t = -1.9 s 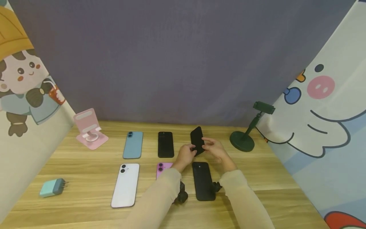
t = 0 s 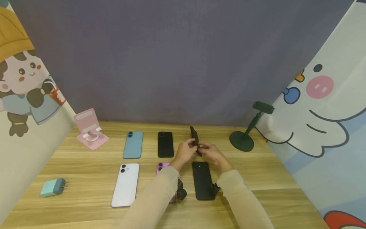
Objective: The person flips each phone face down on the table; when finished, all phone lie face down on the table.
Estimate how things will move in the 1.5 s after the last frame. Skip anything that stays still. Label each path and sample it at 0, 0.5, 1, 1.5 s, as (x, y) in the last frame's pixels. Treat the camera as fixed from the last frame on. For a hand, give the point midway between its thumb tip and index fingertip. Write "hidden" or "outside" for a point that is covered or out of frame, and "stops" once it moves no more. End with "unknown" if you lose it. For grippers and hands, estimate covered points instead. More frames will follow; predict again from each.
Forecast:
left hand: (198, 144) (194, 147) stops

